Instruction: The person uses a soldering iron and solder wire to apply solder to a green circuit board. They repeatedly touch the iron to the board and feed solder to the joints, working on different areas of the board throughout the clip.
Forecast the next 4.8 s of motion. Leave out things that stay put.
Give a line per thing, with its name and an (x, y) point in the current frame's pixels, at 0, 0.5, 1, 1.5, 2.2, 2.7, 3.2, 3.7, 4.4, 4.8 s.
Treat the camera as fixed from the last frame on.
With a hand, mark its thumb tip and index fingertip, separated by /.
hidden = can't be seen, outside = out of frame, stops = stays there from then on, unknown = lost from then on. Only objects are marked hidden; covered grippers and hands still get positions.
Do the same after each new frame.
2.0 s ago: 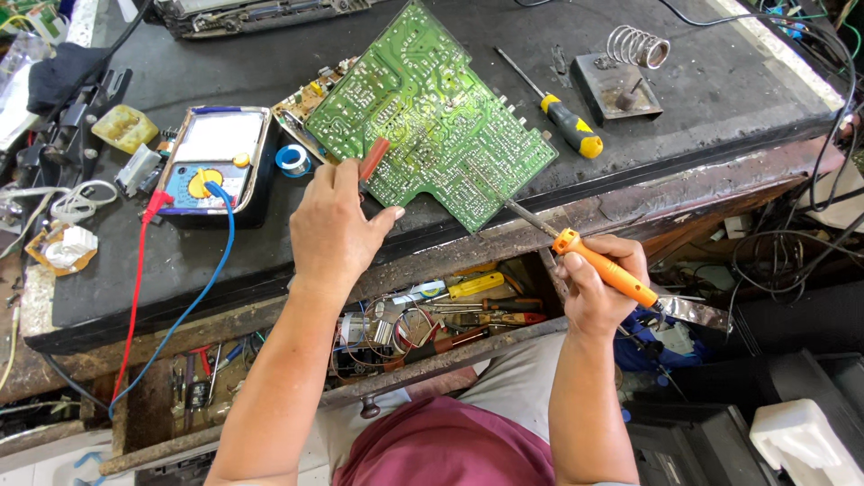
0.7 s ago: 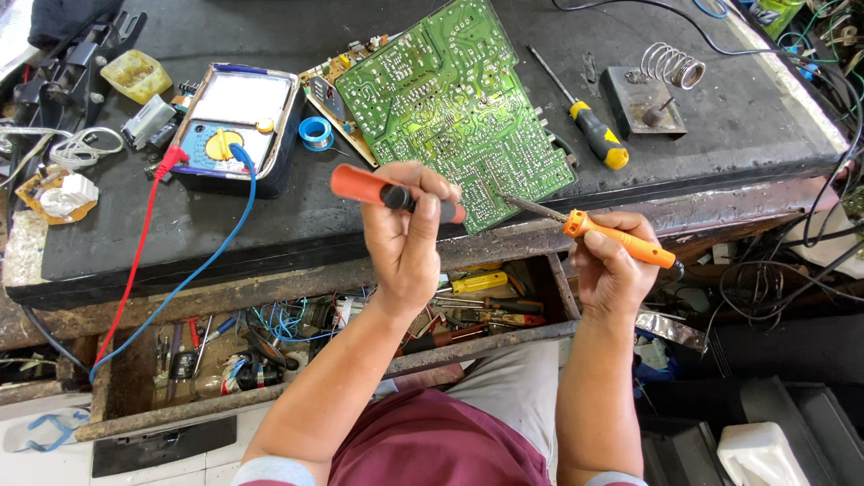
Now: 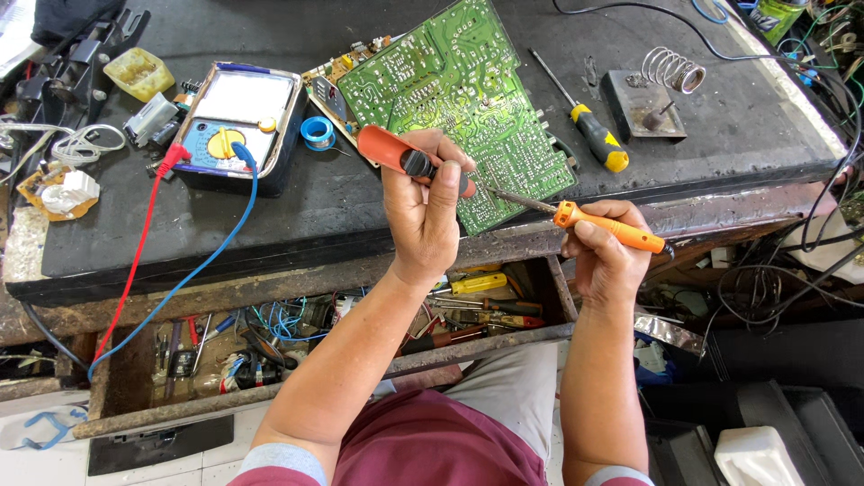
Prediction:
orange-handled soldering iron: (591, 224) (593, 221) (614, 229) (601, 228) (591, 222) (591, 224) (592, 227) (601, 232) (594, 227) (593, 226)
red and black desoldering pump: (413, 162) (426, 160) (462, 193) (444, 225) (419, 188) (427, 176) (469, 180) (459, 236) (417, 189) (429, 180)
left hand: (454, 165)/(444, 142) (465, 162)/(461, 146) (500, 193)/(505, 179) (443, 234)/(460, 254) (460, 188)/(455, 181) (465, 178)/(460, 170) (498, 183)/(504, 171) (460, 247)/(462, 270) (456, 192)/(460, 185) (467, 181)/(465, 175)
right hand: (581, 223)/(590, 211) (579, 223)/(589, 210) (604, 230)/(614, 217) (588, 232)/(600, 220) (578, 225)/(590, 212) (575, 228)/(588, 215) (579, 231)/(591, 218) (590, 236)/(602, 226) (585, 231)/(595, 218) (584, 230)/(592, 218)

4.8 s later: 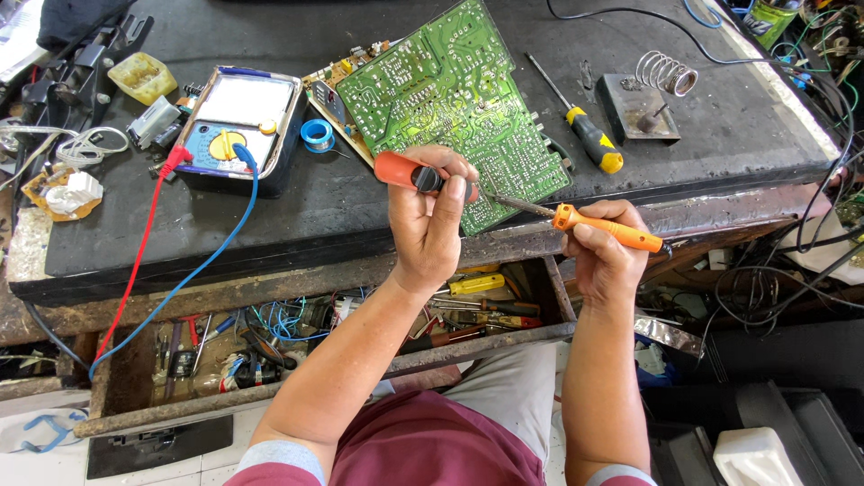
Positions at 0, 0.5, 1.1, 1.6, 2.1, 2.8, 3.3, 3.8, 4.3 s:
orange-handled soldering iron: (589, 225) (590, 227) (595, 234) (593, 230) (592, 230) (612, 233) (602, 234) (595, 235) (595, 234)
red and black desoldering pump: (425, 178) (451, 175) (449, 229) (427, 209) (433, 181) (441, 219) (433, 243) (419, 213) (426, 200)
left hand: (462, 179)/(460, 173) (479, 179)/(484, 173) (453, 235)/(460, 267) (456, 214)/(462, 204) (470, 182)/(465, 173) (488, 217)/(489, 198) (437, 250)/(455, 274) (450, 219)/(452, 206) (464, 196)/(456, 187)
right hand: (580, 229)/(588, 218) (581, 230)/(590, 218) (585, 237)/(593, 223) (582, 234)/(591, 221) (582, 232)/(589, 219) (603, 236)/(614, 224) (593, 236)/(602, 225) (586, 238)/(594, 224) (586, 237)/(593, 223)

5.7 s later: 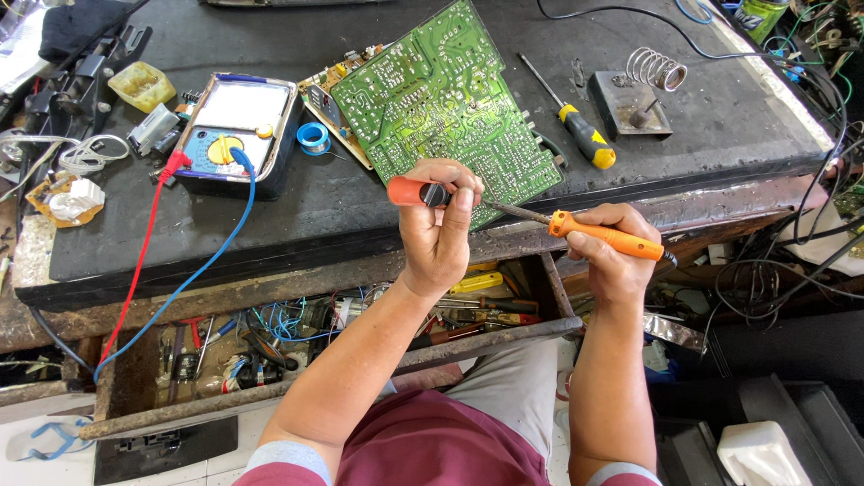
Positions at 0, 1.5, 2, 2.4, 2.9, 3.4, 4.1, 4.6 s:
orange-handled soldering iron: (586, 232) (591, 245) (591, 233) (596, 215) (598, 197) (598, 186) (612, 196) (620, 226)
red and black desoldering pump: (432, 194) (417, 225) (417, 193) (423, 193) (424, 195) (430, 191) (478, 196) (427, 248)
left hand: (464, 189)/(458, 179) (421, 228)/(442, 225) (453, 195)/(453, 184) (457, 194)/(456, 188) (457, 195)/(457, 187) (466, 190)/(464, 179) (504, 199)/(513, 186) (425, 254)/(437, 285)
right hand: (573, 235)/(585, 219) (579, 243)/(588, 235) (579, 234)/(587, 220) (583, 219)/(591, 206) (585, 202)/(588, 186) (587, 191)/(587, 175) (600, 201)/(604, 184) (609, 228)/(616, 209)

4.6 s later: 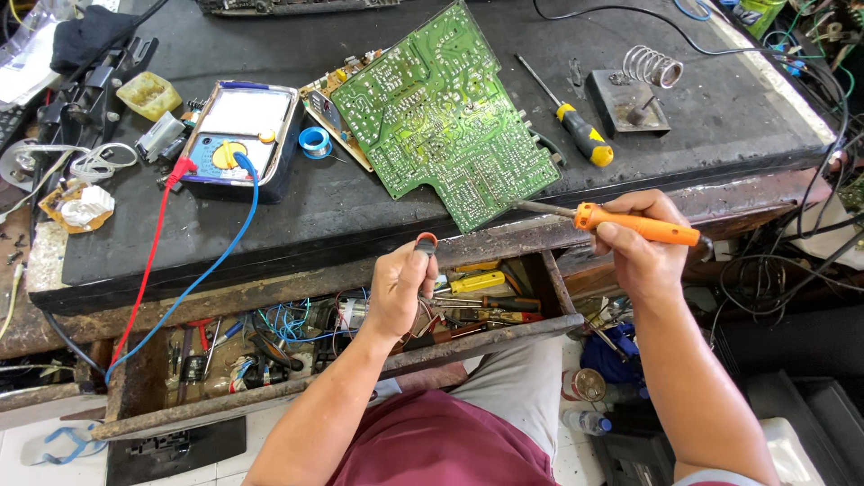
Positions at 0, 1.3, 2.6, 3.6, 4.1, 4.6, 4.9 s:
orange-handled soldering iron: (616, 223) (593, 202) (537, 292) (532, 283) (565, 273) (536, 285) (531, 281)
red and black desoldering pump: (424, 248) (432, 190) (437, 179) (455, 189) stops
left hand: (421, 254)/(435, 284) (465, 187)/(462, 177) (447, 201)/(435, 185) (452, 214)/(444, 193) stops
right hand: (604, 226)/(612, 206) (580, 209)/(587, 191) (524, 292)/(521, 285) (522, 284)/(515, 274) (547, 277)/(546, 263) (520, 289)/(519, 281) (517, 283)/(516, 277)

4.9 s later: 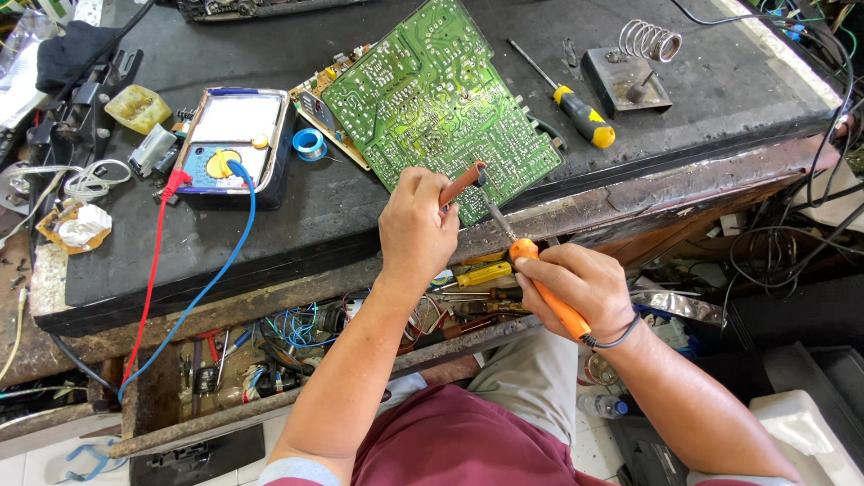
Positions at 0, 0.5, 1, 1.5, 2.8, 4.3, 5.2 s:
orange-handled soldering iron: (539, 274) (532, 278) (544, 281) (540, 276) (594, 204) (598, 199) (602, 204)
red and black desoldering pump: (458, 185) (458, 186) (460, 187) (460, 188) (433, 203) (446, 180) (424, 216)
left hand: (454, 210)/(446, 194) (454, 211)/(446, 195) (454, 210)/(447, 195) (455, 210)/(447, 195) (434, 209)/(456, 242) (483, 182)/(491, 170) (446, 222)/(457, 219)
right hand: (524, 277)/(522, 271) (519, 276)/(515, 272) (525, 281)/(523, 272) (522, 274)/(518, 267) (585, 209)/(588, 192) (589, 203)/(590, 189) (593, 209)/(599, 194)

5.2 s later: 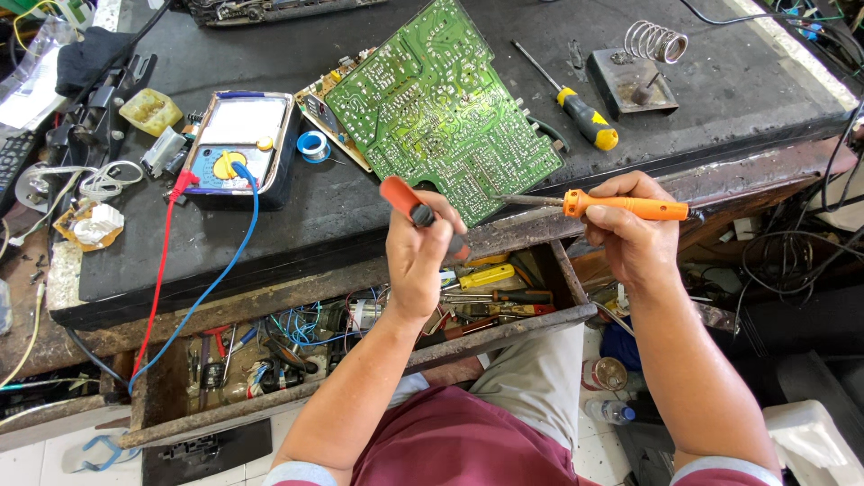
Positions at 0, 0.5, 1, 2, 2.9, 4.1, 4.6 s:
orange-handled soldering iron: (603, 205) (603, 206) (600, 206) (600, 202) (601, 200) (622, 220) (610, 216)
red and black desoldering pump: (420, 215) (408, 188) (419, 190) (425, 196) (429, 191) (423, 226) (440, 235)
left hand: (441, 221)/(453, 218) (441, 184)/(435, 175) (458, 185)/(452, 179) (460, 192)/(455, 181) (464, 188)/(457, 177) (440, 234)/(444, 229) (459, 244)/(451, 216)
right hand: (594, 209)/(601, 195) (592, 209)/(599, 195) (589, 210)/(596, 196) (591, 200)/(594, 189) (588, 202)/(593, 188) (606, 220)/(617, 207) (596, 216)/(605, 202)

